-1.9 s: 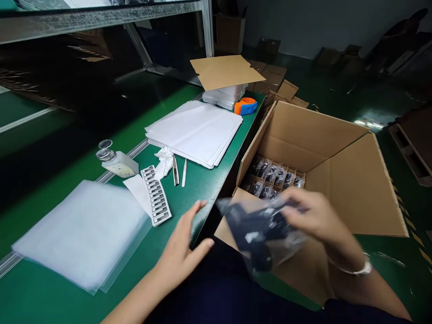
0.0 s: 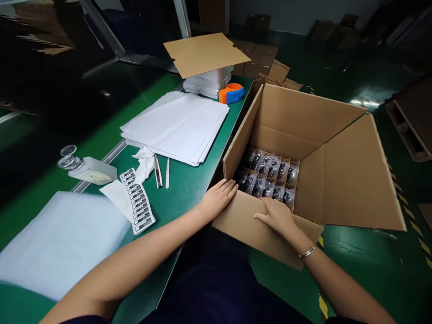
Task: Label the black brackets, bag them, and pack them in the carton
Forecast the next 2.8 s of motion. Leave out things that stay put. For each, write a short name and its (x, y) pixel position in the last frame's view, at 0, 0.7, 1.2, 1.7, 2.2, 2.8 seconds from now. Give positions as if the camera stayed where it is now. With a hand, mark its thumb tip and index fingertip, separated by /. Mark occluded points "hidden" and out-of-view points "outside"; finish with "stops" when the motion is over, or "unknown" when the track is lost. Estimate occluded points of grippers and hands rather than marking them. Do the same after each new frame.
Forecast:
open cardboard carton with dividers: (287, 171) (274, 152) (268, 153) (277, 156) (289, 152) (285, 141)
left hand: (229, 201)/(239, 188) (231, 188)/(234, 185) (231, 187)/(233, 187) (232, 190)/(234, 187) (233, 192)/(236, 186) (235, 186)/(238, 181)
right hand: (256, 213)/(260, 200) (257, 202)/(262, 199) (257, 203)/(261, 199) (256, 203)/(260, 200) (257, 206)/(258, 200) (264, 197)/(259, 196)

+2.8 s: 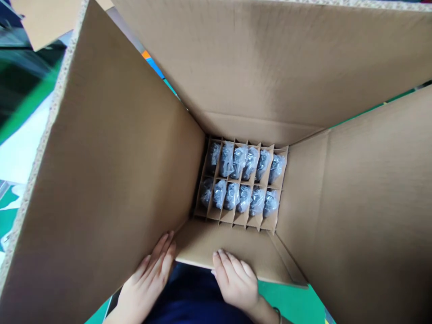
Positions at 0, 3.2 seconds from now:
black bracket in clear plastic bag: (206, 193) (209, 220)
right hand: (217, 269)/(215, 255) (205, 227)/(202, 225)

